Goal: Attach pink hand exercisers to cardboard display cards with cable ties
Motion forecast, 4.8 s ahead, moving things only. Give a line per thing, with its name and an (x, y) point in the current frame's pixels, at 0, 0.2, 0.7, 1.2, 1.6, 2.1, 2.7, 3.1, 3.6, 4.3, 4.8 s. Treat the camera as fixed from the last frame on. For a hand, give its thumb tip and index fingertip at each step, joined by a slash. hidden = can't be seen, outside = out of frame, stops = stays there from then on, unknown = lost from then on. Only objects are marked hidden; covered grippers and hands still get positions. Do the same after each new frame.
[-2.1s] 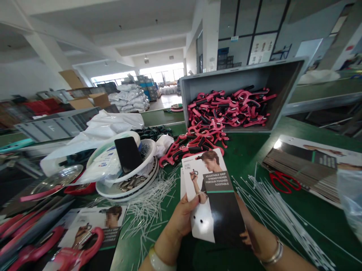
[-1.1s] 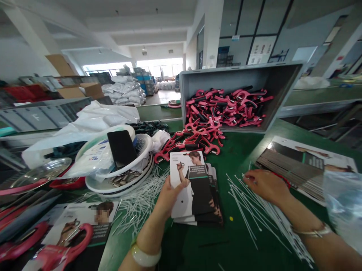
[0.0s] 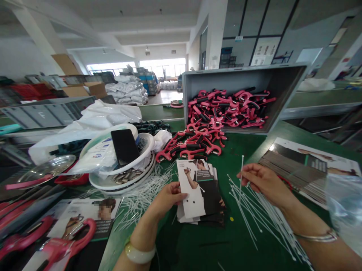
printed cardboard display card: (198, 187) (198, 183) (196, 186) (199, 187) (205, 191) (209, 177) (214, 169) (213, 171) (201, 177) (198, 180) (202, 183)
white cable tie: (198, 184) (198, 183) (199, 180) (201, 166) (206, 166) (213, 162) hidden hidden hidden hidden (200, 185)
white cable tie: (242, 172) (224, 183) (212, 187) (211, 200) (205, 201) (196, 191) (206, 176) (216, 185) (202, 184) (178, 182) (196, 196)
left hand: (190, 195)/(190, 184) (187, 189)/(187, 185) (186, 187)/(187, 182) (189, 187)/(190, 184) (201, 200)/(202, 201) (199, 201)/(202, 188) (210, 169)/(209, 174) (219, 178)/(216, 185) (203, 177)/(199, 176) (181, 183)/(183, 185) (192, 197)/(187, 179)
right hand: (240, 171)/(241, 173) (223, 181)/(225, 181) (207, 189)/(204, 189) (206, 200)/(201, 200) (218, 211)/(206, 208) (222, 197)/(218, 186) (225, 186)/(222, 178) (225, 188)/(222, 180) (215, 195)/(210, 185) (196, 202)/(193, 195) (195, 145)/(192, 144)

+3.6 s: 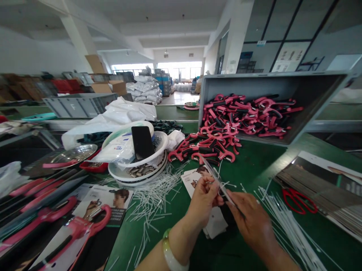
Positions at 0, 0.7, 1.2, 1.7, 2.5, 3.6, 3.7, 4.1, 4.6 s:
printed cardboard display card: (217, 183) (212, 185) (214, 188) (216, 188) (213, 190) (219, 195) stops
pink and black hand exerciser: hidden hidden hidden hidden (210, 187) (214, 193) stops
white cable tie: hidden hidden (212, 191) hidden hidden (213, 185) (213, 186) (213, 185) (220, 179)
white cable tie: (217, 190) (191, 184) (209, 201) (209, 201) hidden hidden hidden hidden hidden
left hand: (219, 182)/(213, 182) (194, 186)/(195, 188) (202, 201)/(198, 183) (206, 203)/(201, 183) (194, 192)/(192, 177) (213, 181)/(218, 182) (214, 182)/(218, 183) (214, 182)/(217, 183) (210, 185)/(219, 182)
right hand: (230, 204)/(224, 192) (207, 208)/(204, 200) (208, 149)/(205, 148) unknown

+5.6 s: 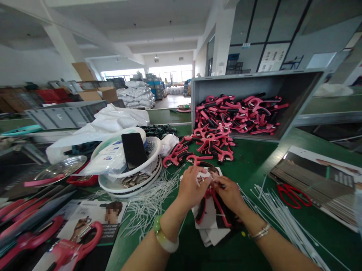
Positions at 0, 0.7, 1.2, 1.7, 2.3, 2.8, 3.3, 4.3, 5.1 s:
white cable tie: (207, 176) (212, 193) (213, 199) hidden hidden hidden hidden hidden hidden
white cable tie: hidden hidden hidden (201, 209) (205, 200) (205, 201) (206, 201) (205, 203) (204, 205)
left hand: (210, 180)/(210, 174) (215, 189)/(208, 182) (213, 191)/(210, 181) (193, 202)/(189, 201) (198, 204)/(203, 202) (196, 205)/(204, 202) (196, 206)/(204, 203) (205, 209)/(207, 209) (199, 204)/(198, 199)
right hand: (211, 181)/(209, 184) (215, 197)/(211, 199) (215, 201)/(215, 208) (218, 216)/(217, 219) (208, 203)/(207, 205) (208, 203)/(207, 208) (208, 203)/(208, 210) (209, 208)/(204, 206) (211, 213)/(208, 219)

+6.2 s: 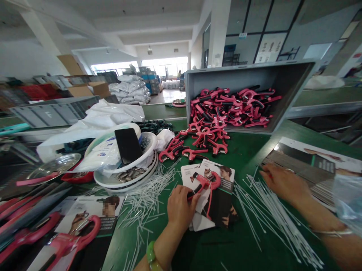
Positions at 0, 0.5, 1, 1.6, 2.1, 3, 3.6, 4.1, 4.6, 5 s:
printed cardboard display card: (214, 191) (214, 191) (214, 191) (214, 191) (214, 191) (211, 197) (209, 196) (153, 206) (70, 221) (62, 230)
pink and black hand exerciser: (207, 186) (209, 186) (209, 185) (209, 185) (206, 187) (201, 190) (203, 190) (140, 206) (55, 228) (49, 229)
red-handled scissors: (266, 168) (270, 178) (235, 194) (227, 191) (235, 202) (211, 194) (226, 193) (255, 184) (277, 177) (277, 177)
left hand: (196, 194)/(192, 193) (205, 195)/(205, 190) (205, 189)/(205, 195) (207, 190)/(205, 194) (188, 182)/(187, 176) (194, 194)/(192, 192) (191, 194)/(190, 189) unknown
right hand: (259, 175)/(261, 176) (269, 184)/(265, 175) (243, 196)/(228, 191) (232, 192)/(220, 187) (230, 206)/(223, 195) (213, 207)/(207, 196) (225, 203)/(218, 192) unknown

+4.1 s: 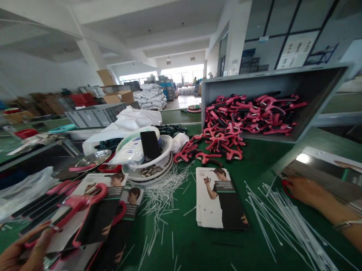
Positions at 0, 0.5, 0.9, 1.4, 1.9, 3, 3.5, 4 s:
printed cardboard display card: (172, 197) (114, 197) (111, 201) stops
printed cardboard display card: (218, 197) (218, 197) (218, 197) (214, 196) (223, 198) (225, 194) (230, 197) (218, 189)
pink and black hand exerciser: (161, 196) (101, 202) (98, 202) stops
red-handled scissors: (269, 189) (295, 187) stops
white cable tie: hidden hidden hidden (260, 181) (249, 178) (222, 191) (216, 192) (211, 185)

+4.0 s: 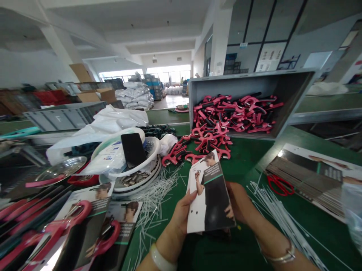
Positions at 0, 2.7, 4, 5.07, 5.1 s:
printed cardboard display card: (209, 192) (216, 194) (199, 191) (204, 191) (204, 191)
white cable tie: (201, 190) (221, 187) (201, 185) (206, 177) (206, 177)
white cable tie: hidden hidden (243, 203) (220, 194) (220, 195)
left hand: (198, 191)/(202, 185) (203, 193)/(199, 178) (194, 197)/(188, 179) (193, 194)/(193, 185) (193, 194)/(193, 185)
right hand: (213, 186)/(206, 186) (240, 173)/(234, 167) (251, 208)/(248, 210) (213, 197)/(209, 200) (212, 198)/(208, 201)

